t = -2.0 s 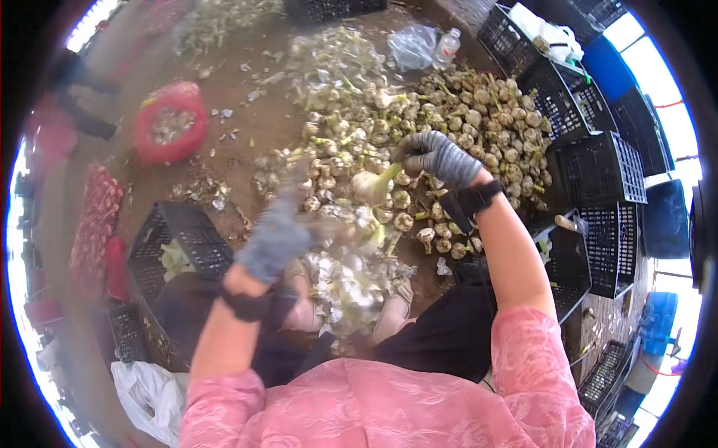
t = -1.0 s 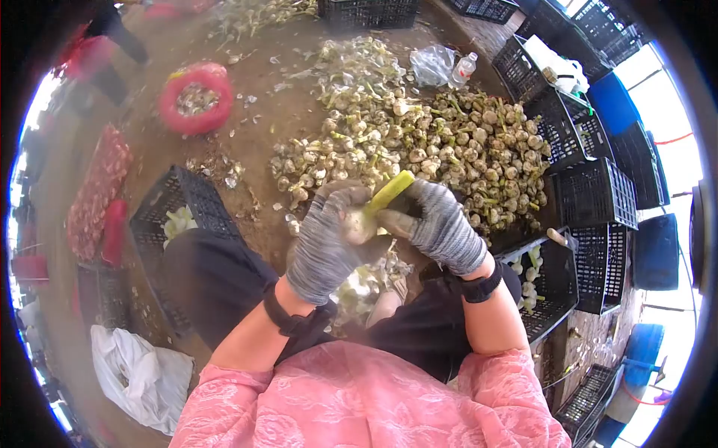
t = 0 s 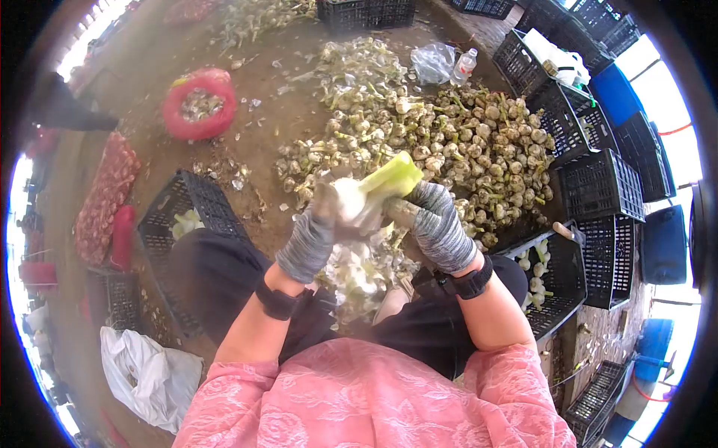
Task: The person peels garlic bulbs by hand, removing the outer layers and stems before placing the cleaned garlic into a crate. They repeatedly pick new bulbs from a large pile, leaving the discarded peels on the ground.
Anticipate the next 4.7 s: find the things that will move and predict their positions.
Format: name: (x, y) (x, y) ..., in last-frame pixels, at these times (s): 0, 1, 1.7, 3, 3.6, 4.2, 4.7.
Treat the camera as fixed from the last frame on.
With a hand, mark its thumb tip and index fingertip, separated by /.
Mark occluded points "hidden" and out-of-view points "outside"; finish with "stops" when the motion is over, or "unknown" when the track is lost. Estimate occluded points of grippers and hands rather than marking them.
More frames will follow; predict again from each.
garlic bulb with long green stem: (347, 202) (344, 205) (360, 217) (352, 225) (346, 215) (342, 220) (343, 212)
left hand: (339, 186)/(358, 180) (345, 230)/(339, 176) (372, 257)/(360, 181) (362, 246)/(364, 200) (337, 205)/(349, 192) (317, 196)/(340, 185) (322, 194)/(356, 182)
right hand: (390, 213)/(380, 195) (394, 223)/(401, 206) (376, 244)/(396, 207) (392, 215)/(393, 203) (391, 207)/(389, 198) (384, 208)/(374, 203) (388, 200)/(379, 197)

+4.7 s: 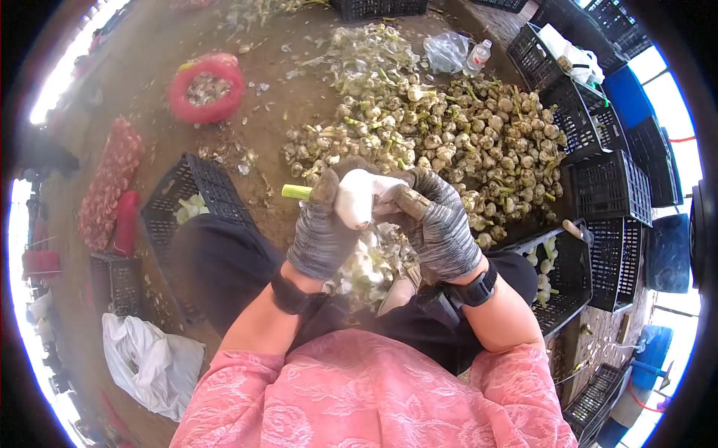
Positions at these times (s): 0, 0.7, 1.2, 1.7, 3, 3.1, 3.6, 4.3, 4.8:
garlic bulb with long green stem: (356, 199) (325, 182) (358, 192) (273, 163) hidden hidden hidden hidden hidden
left hand: (333, 180)/(370, 168) (306, 163)/(326, 148) (371, 187)/(376, 171) (272, 159)/(268, 147) (237, 142)/(248, 138) (269, 150)/(279, 147) (303, 180)/(305, 182) (324, 156)/(329, 174) (333, 157)/(338, 175)
right hand: (403, 189)/(393, 185) (405, 198)/(392, 183) (381, 221)/(380, 207) (383, 245)/(374, 227) (442, 185)/(441, 183) (439, 179)/(437, 178) (434, 192)/(444, 180) (435, 172)/(436, 156) (466, 152)/(469, 149)

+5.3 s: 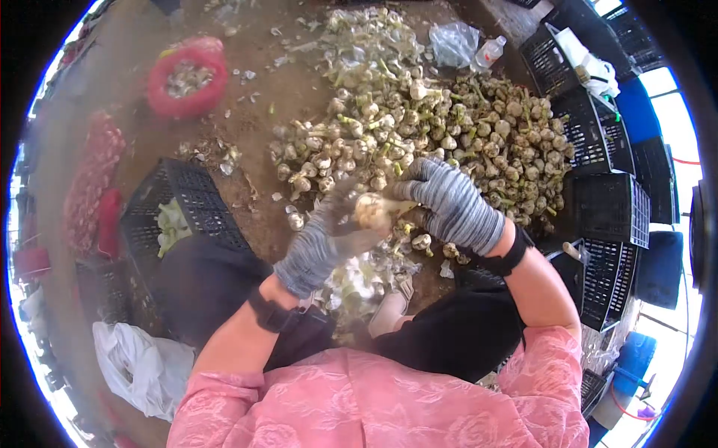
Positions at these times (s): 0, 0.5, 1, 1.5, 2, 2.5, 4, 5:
garlic bulb with pale yellow stem: (372, 212) (358, 293) (327, 275) (356, 243) (371, 262) (347, 269) (365, 293) (354, 274)
left hand: (370, 238)/(361, 187) (379, 323)/(343, 251) (351, 310)/(316, 233) (364, 269)/(357, 210) (362, 306)/(381, 236) (370, 310)/(353, 223) (385, 325)/(372, 246) (359, 289)/(370, 240)
right hand: (412, 211)/(392, 184) (391, 293)/(389, 248) (381, 280)/(372, 250) (419, 268)/(405, 255) (443, 241)/(438, 225) (407, 279)/(394, 231) (406, 289)/(409, 271) (438, 242)/(431, 224)

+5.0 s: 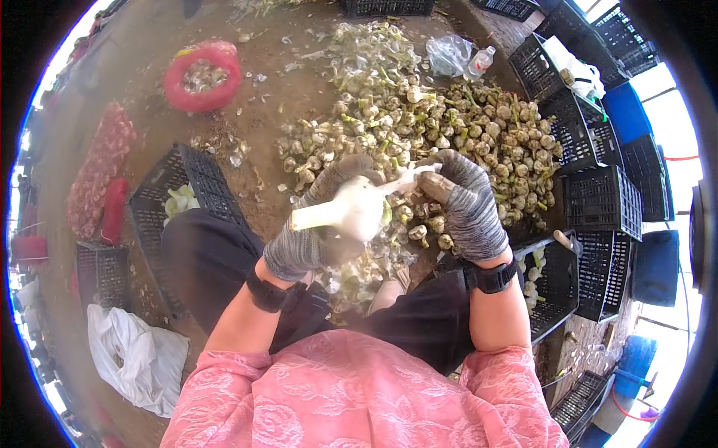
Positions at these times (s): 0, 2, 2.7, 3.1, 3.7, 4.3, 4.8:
garlic bulb with pale yellow stem: (357, 209) (142, 201) hidden hidden hidden hidden hidden
garlic bulb with short yellowish stem: hidden hidden hidden (513, 179) (410, 207) (364, 203) (346, 186)
left hand: (360, 221)/(371, 186) (124, 192)/(139, 172) (290, 118)/(295, 130) (373, 150)/(364, 136) (432, 255)/(410, 168) (394, 236)/(355, 170) (362, 218)/(350, 158)
right hand: (427, 177)/(421, 167) (408, 238)/(398, 212) (518, 186)/(518, 189) (520, 183)/(517, 186) (447, 219)/(451, 195) (402, 214)/(397, 191) (396, 200)/(394, 186)

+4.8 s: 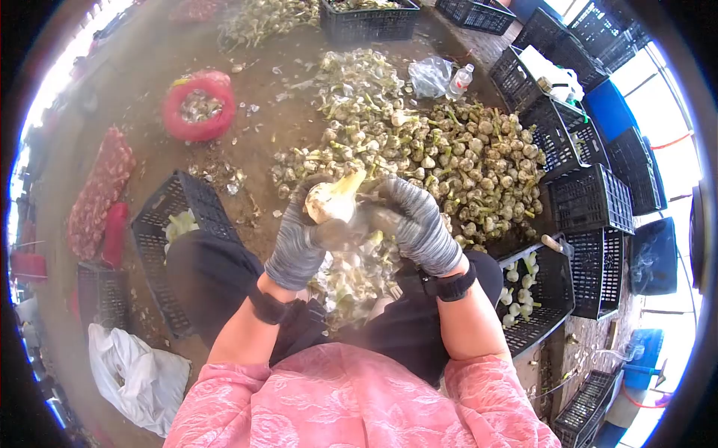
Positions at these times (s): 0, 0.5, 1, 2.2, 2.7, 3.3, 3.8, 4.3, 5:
garlic bulb with short yellowish stem: (330, 204) (335, 206) (322, 202) (332, 214) (343, 235) (340, 210) (343, 234) (326, 220) (337, 221)
left hand: (345, 230)/(333, 180) (332, 220)/(334, 180) (328, 220)/(320, 176) (330, 234)/(328, 179) (363, 264)/(361, 198) (344, 226)/(343, 182) (331, 248)/(348, 191) (340, 248)/(333, 189) (347, 253)/(338, 190)
right hand: (374, 213)/(372, 201) (404, 184)/(389, 177) (372, 217)/(373, 191) (376, 226)/(388, 208) (362, 243)/(353, 228) (397, 204)/(385, 188) (406, 208)/(389, 197) (356, 240)/(372, 215) (358, 232)/(367, 222)

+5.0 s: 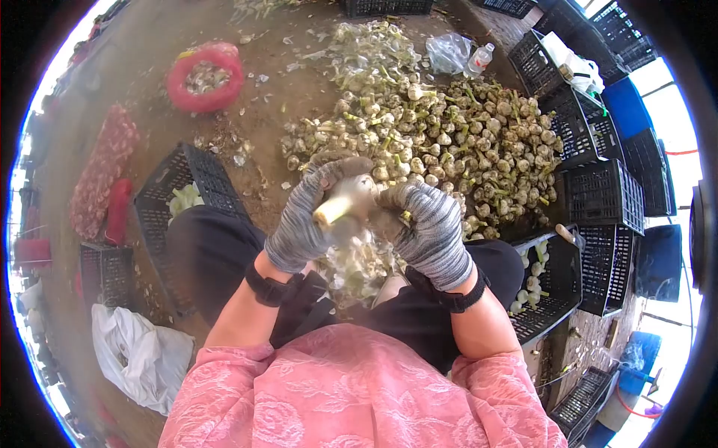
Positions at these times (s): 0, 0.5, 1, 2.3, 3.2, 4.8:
left hand: (368, 233)/(358, 162) (349, 220)/(357, 166) (347, 209)/(363, 169) (199, 165)/(198, 160) (234, 139)/(232, 145) (219, 155)/(216, 160)
right hand: (379, 210)/(389, 199) (395, 196)/(391, 176) (387, 203)/(386, 182) (485, 142)/(497, 145) (453, 125)/(453, 118) (383, 118)/(384, 118)

